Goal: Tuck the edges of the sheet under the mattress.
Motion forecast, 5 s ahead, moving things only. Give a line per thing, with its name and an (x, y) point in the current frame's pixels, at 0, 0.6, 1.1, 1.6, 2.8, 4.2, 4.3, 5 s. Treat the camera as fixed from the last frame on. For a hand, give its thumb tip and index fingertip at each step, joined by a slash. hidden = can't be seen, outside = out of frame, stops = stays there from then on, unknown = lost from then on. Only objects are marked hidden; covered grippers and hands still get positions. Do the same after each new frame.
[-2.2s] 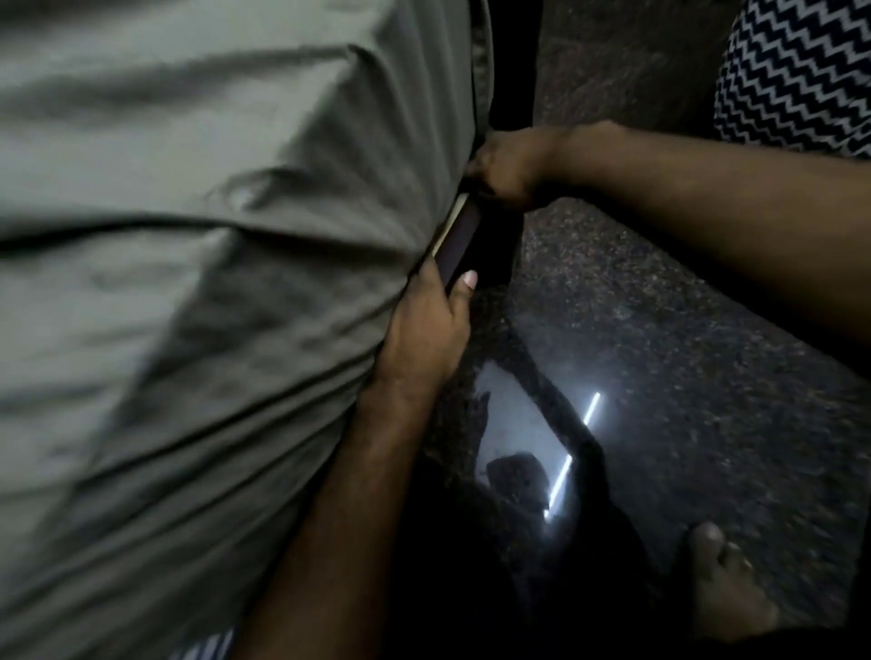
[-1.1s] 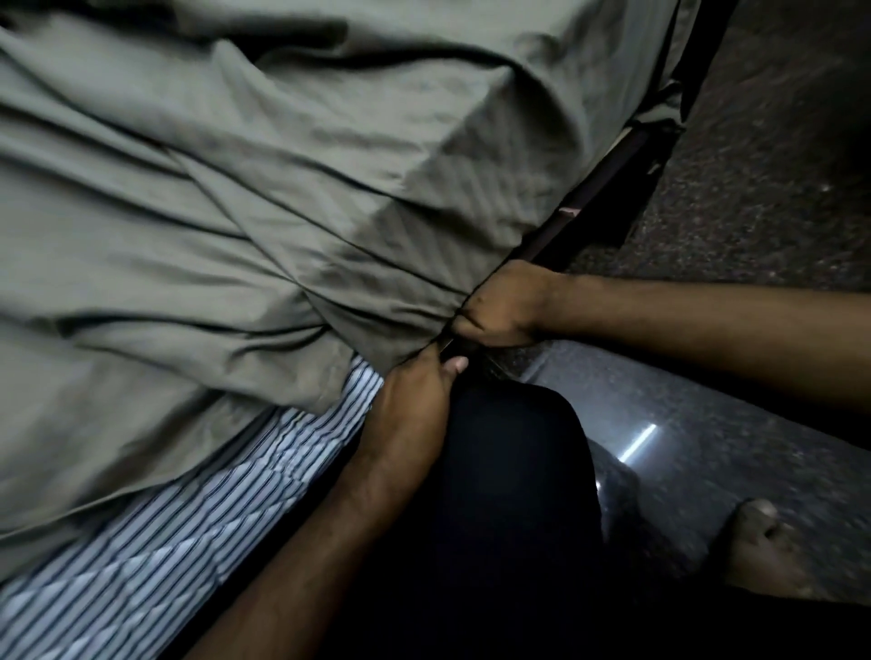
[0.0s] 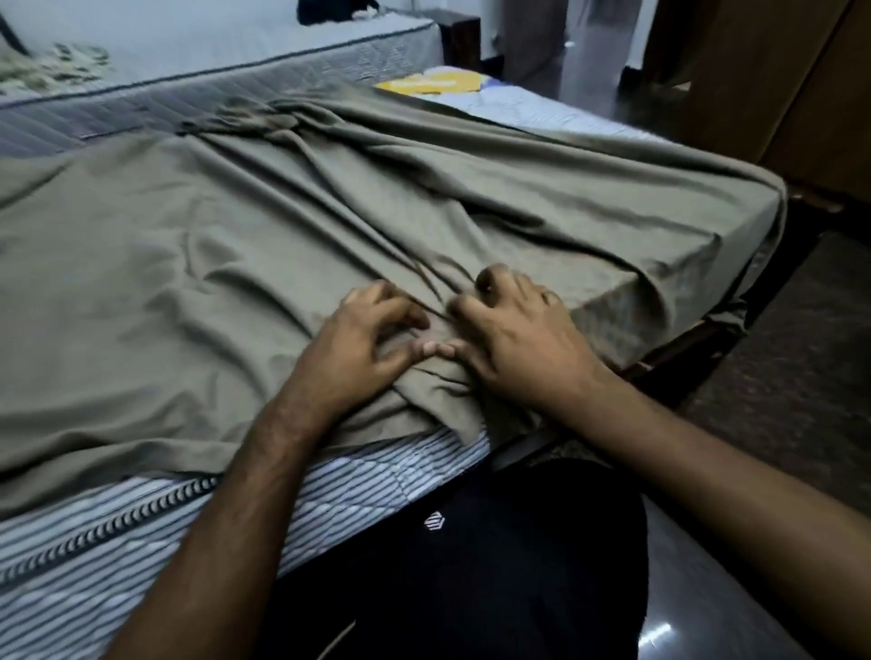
olive green bed sheet: (327, 259) (282, 264) (259, 320) (381, 347) (404, 199) (409, 218) (410, 220) (202, 287)
left hand: (438, 345)/(426, 330) (315, 374)/(316, 384) (261, 527)/(236, 527) (363, 290)/(359, 283) (399, 257)/(352, 239) (425, 367)/(399, 356) (428, 409)/(405, 395) (82, 501)/(25, 593)
right hand: (441, 345)/(459, 305) (396, 395)/(407, 381) (325, 515)/(324, 510) (425, 270)/(423, 258) (380, 241)/(358, 224) (440, 337)/(391, 330) (455, 379)/(395, 361) (87, 475)/(11, 451)

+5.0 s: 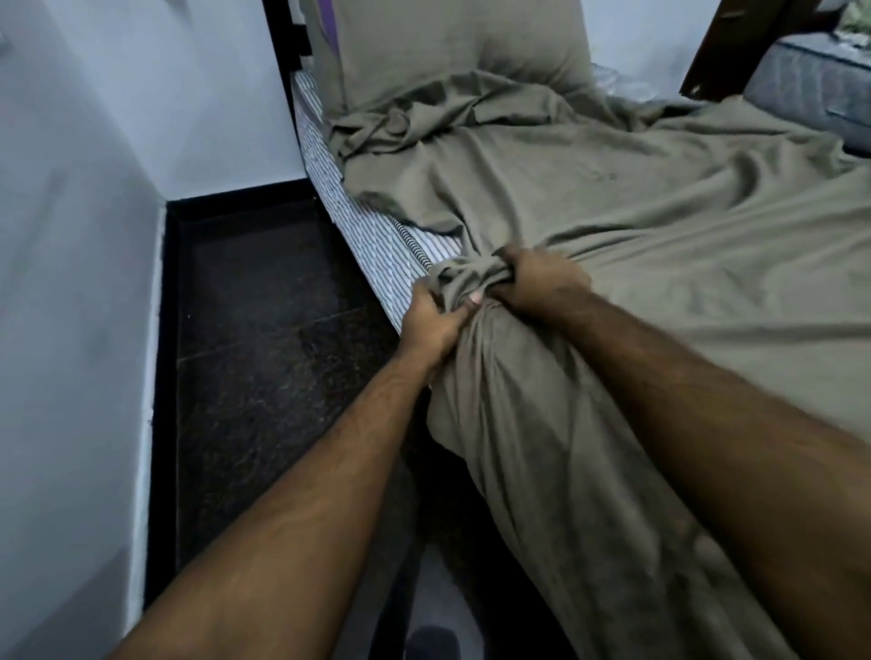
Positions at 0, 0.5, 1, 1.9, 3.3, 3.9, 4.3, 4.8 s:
olive green bed sheet: (667, 286) (585, 271) (568, 226) (547, 191) (732, 401) (688, 376) (648, 354) (609, 321)
left hand: (479, 293)/(436, 292) (393, 287)/(359, 291) (430, 244)/(435, 252) (371, 254)/(346, 275) (441, 529)/(451, 459) (389, 506)/(390, 456) (419, 421)/(424, 377) (416, 406)/(436, 387)
right hand: (494, 288)/(502, 247) (411, 275)/(411, 219) (427, 219)/(435, 208) (370, 119)/(376, 136) (514, 501)/(508, 470) (475, 482)/(482, 478) (436, 478)/(444, 483) (419, 422)/(436, 403)

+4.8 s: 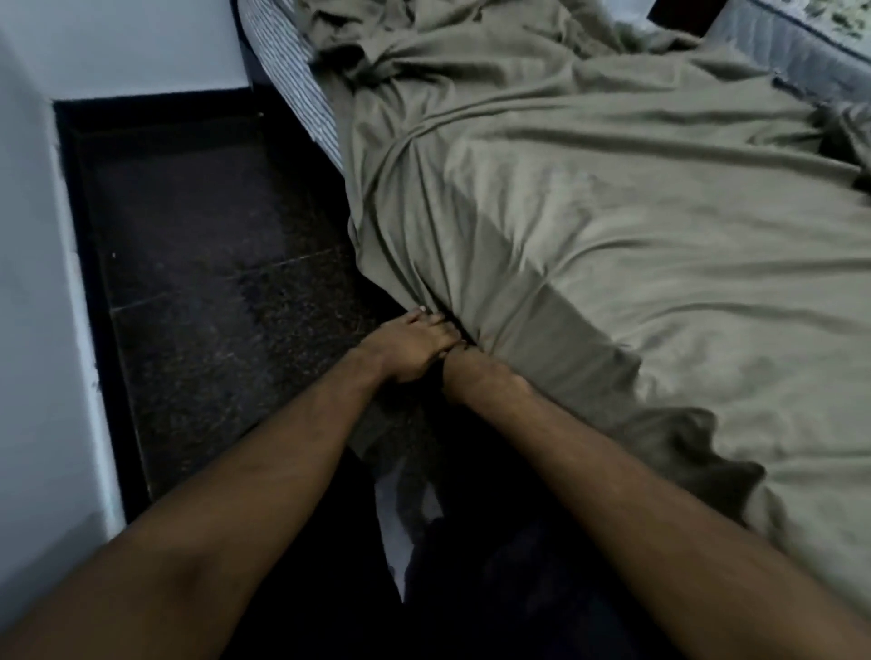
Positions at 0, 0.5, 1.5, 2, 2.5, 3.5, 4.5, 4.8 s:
olive green bed sheet: (653, 259) (620, 279) (577, 201) (539, 184) (522, 172) (542, 80) (452, 95) (461, 104)
left hand: (442, 351)/(459, 331) (454, 339)/(441, 336) (380, 275)/(395, 251) (383, 237)/(377, 237) (366, 217)/(361, 223) outside (316, 40)/(307, 58) (327, 63)/(313, 69)
right hand: (452, 367)/(464, 347) (440, 379)/(480, 339) (395, 306)/(414, 271) (348, 249)/(334, 258) (358, 253)/(375, 240) (331, 19)/outside (320, 15)/outside outside

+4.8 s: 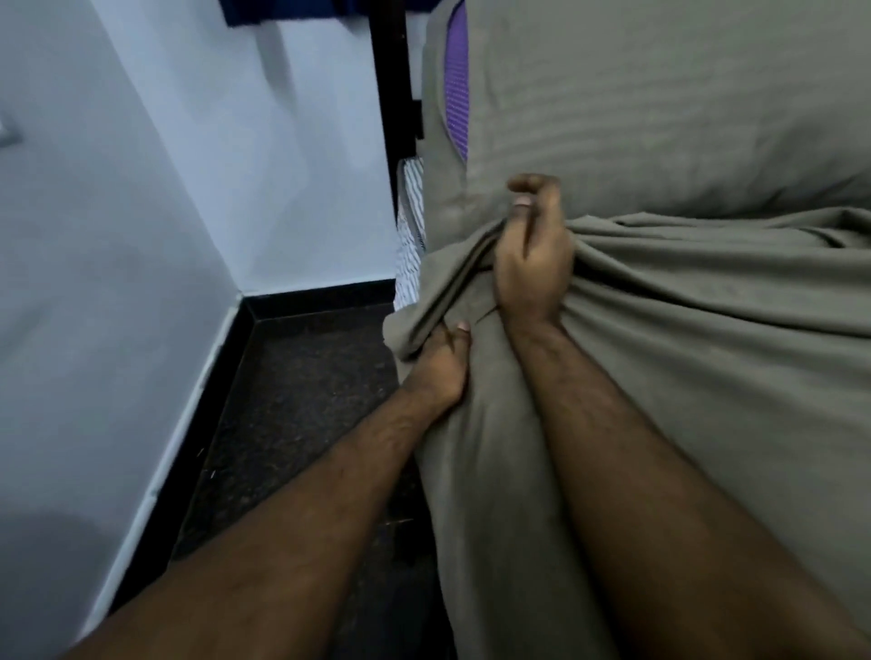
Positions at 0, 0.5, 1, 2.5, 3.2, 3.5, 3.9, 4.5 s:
olive green bed sheet: (694, 395) (680, 389) (748, 407) (668, 428) (685, 480) (711, 508) (743, 550) (753, 554)
left hand: (459, 323)/(443, 320) (479, 332)/(440, 278) (480, 333)/(465, 297) (401, 374)/(406, 373) (422, 405)/(420, 396) (378, 426)/(398, 423) (411, 412)/(410, 398) (423, 460)/(444, 459)
right hand: (525, 204)/(514, 188) (447, 237)/(500, 209) (460, 250)/(507, 261) (373, 357)/(365, 337) unknown

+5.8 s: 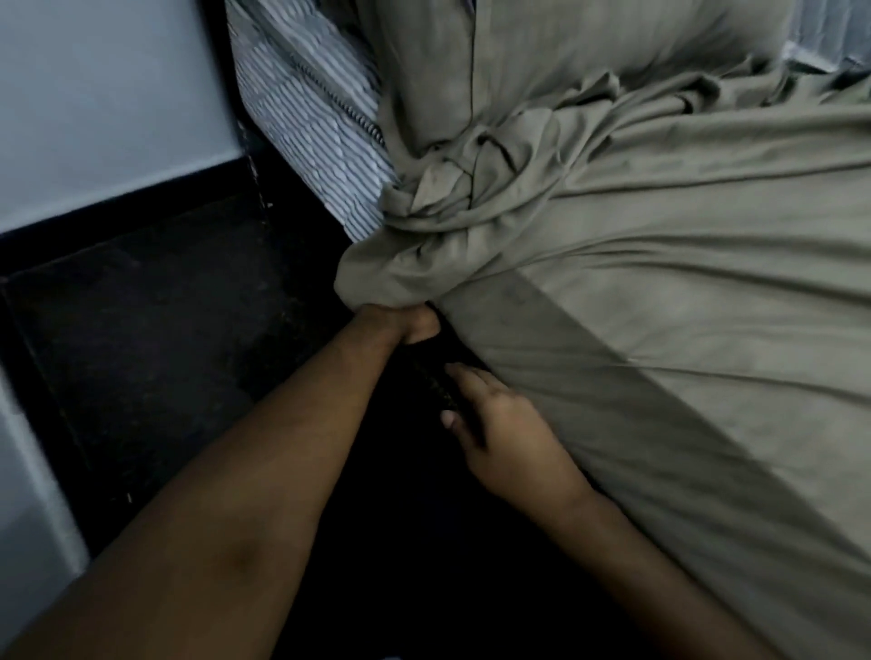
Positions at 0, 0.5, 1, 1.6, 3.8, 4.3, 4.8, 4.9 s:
olive green bed sheet: hidden (666, 304) (702, 245) outside stops
pillows in olive green cases: (572, 44) (572, 44) (572, 44) outside hidden outside outside outside
right hand: (449, 411)/(444, 368) (468, 251)/(496, 160) (425, 113)/(445, 145) (558, 38)/outside unknown

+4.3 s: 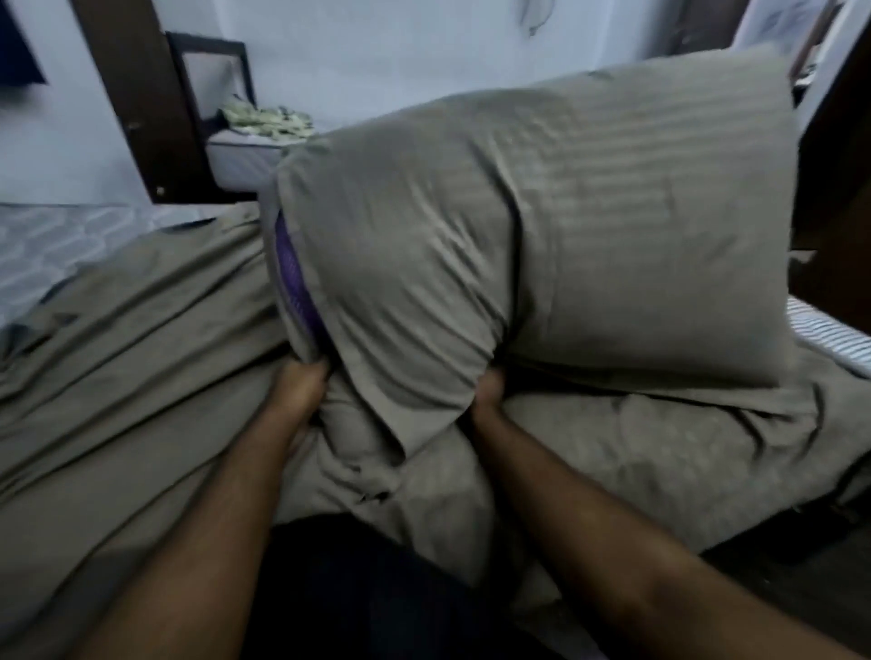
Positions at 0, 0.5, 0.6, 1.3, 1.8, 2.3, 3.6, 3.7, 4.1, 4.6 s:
olive green bed sheet: (408, 490) (408, 490) (408, 490) (408, 490) (408, 490) (408, 490) (125, 389) (90, 388) outside outside
pillows in olive green cases: (538, 238) (501, 218) (488, 230) (465, 270) (502, 260) (419, 261) hidden hidden hidden hidden
left hand: (343, 348)/(335, 349) (342, 339)/(266, 298) (324, 339)/(238, 303) (283, 356)/(246, 323) (256, 374)/(258, 329) (213, 368)/(227, 380) outside outside outside outside

